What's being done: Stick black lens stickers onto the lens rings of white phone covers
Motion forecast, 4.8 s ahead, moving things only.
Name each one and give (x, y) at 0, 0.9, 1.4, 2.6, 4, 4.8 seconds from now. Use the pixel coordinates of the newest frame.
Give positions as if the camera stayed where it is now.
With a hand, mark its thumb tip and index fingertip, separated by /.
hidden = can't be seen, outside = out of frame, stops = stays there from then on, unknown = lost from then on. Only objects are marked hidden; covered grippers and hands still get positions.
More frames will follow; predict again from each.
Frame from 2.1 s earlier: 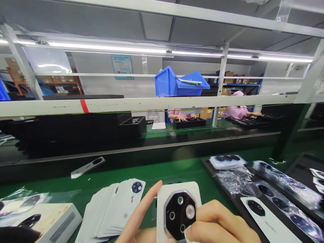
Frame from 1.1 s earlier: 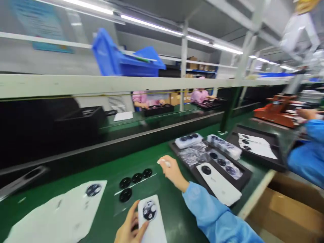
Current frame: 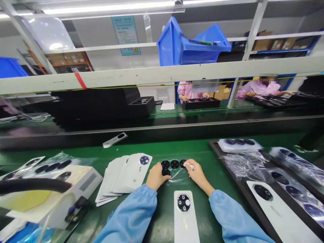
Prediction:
black lens sticker: (166, 173) (177, 186) (182, 194) stops
small white wiping cloth: (189, 165) (192, 170) (196, 189) stops
left hand: (166, 171)/(163, 168) (175, 191)/(178, 179) (180, 208)/(183, 189) (182, 209)/(186, 191) stops
right hand: (184, 164)/(184, 162) (187, 168)/(187, 167) (193, 187)/(190, 190) stops

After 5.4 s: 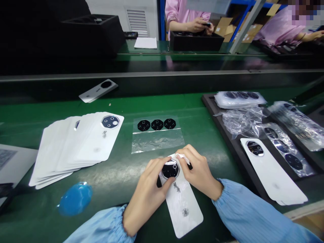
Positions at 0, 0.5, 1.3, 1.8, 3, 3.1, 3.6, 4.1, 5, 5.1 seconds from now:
white phone cover: (182, 198) (182, 197) (181, 196) (182, 197) (181, 197) (181, 197) (180, 197) (175, 199) (176, 205) (176, 206)
small white wiping cloth: (183, 158) (184, 158) (185, 159) (185, 158) (186, 158) (186, 158) (178, 182) (190, 156) (187, 154) (187, 154)
left hand: (170, 176)/(174, 160) (171, 176)/(177, 159) (171, 175)/(177, 159) (169, 175)/(175, 158) (169, 176)/(173, 160) (168, 176)/(173, 162) (171, 180)/(174, 159) (169, 185)/(173, 161) (173, 191)/(169, 153) (174, 190)/(169, 154)
right hand: (181, 157)/(176, 158) (181, 156)/(176, 158) (181, 157)/(176, 157) (182, 157)/(176, 158) (182, 157)/(177, 158) (182, 156)/(177, 158) (179, 184)/(171, 187) (186, 154)/(183, 154) (169, 178)/(162, 167) (169, 177)/(162, 167)

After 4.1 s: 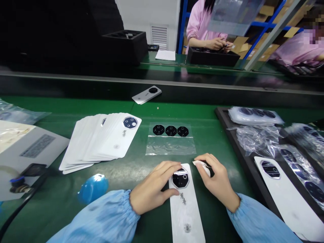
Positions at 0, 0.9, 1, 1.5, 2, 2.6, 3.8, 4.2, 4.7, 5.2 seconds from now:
white phone cover: (185, 208) (186, 214) (186, 215) (185, 215) (186, 215) (185, 215) (186, 212) (185, 209) (185, 205) (185, 205)
left hand: (179, 192)/(186, 168) (184, 199)/(182, 161) (184, 199)/(182, 161) (181, 194)/(181, 158) (182, 195)/(180, 158) (181, 194)/(176, 153) (178, 186)/(182, 161) (178, 187)/(181, 161) stops
right hand: (198, 164)/(195, 163) (180, 185)/(174, 173) (179, 184)/(174, 173) (181, 181)/(175, 176) (182, 181)/(175, 179) (182, 182)/(174, 182) (187, 201)/(183, 165) (181, 206)/(181, 164) (189, 218)/(185, 166) unknown

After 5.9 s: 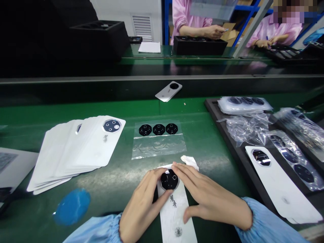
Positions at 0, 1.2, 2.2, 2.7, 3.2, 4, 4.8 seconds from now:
white phone cover: (176, 210) (176, 209) (176, 212) (174, 214) (174, 216) (190, 232) (261, 215)
black lens sticker: (169, 180) (169, 179) (170, 178) (172, 176) (171, 177) (169, 190) (232, 172)
left hand: (167, 189)/(168, 170) (166, 186)/(170, 163) (168, 185)/(172, 166) (169, 197)/(170, 167) (172, 201)/(167, 162) (174, 198)/(169, 176) (147, 166)/(153, 164)

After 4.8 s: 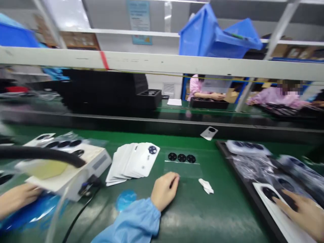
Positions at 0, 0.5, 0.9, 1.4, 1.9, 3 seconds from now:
white phone cover: (252, 218) (283, 212) stops
black lens sticker: (238, 197) (268, 192) stops
white phone cover: (147, 160) (139, 155) (182, 215) (185, 227) stops
round blue protective film: (152, 149) (145, 143) (183, 191) (182, 199) (182, 198) (129, 196)
left hand: (177, 177)/(179, 178) (139, 152)/(136, 149) (176, 214)/(164, 185) (182, 187)/(182, 187) (180, 187)/(181, 190) (130, 194)/(127, 188)

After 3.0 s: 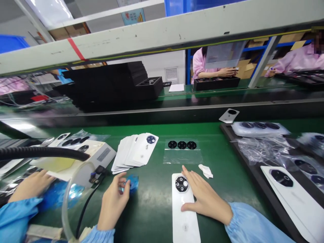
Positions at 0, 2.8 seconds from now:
round blue protective film: (131, 183) (127, 189)
right hand: (182, 211)/(183, 167) (211, 158)/(207, 153)

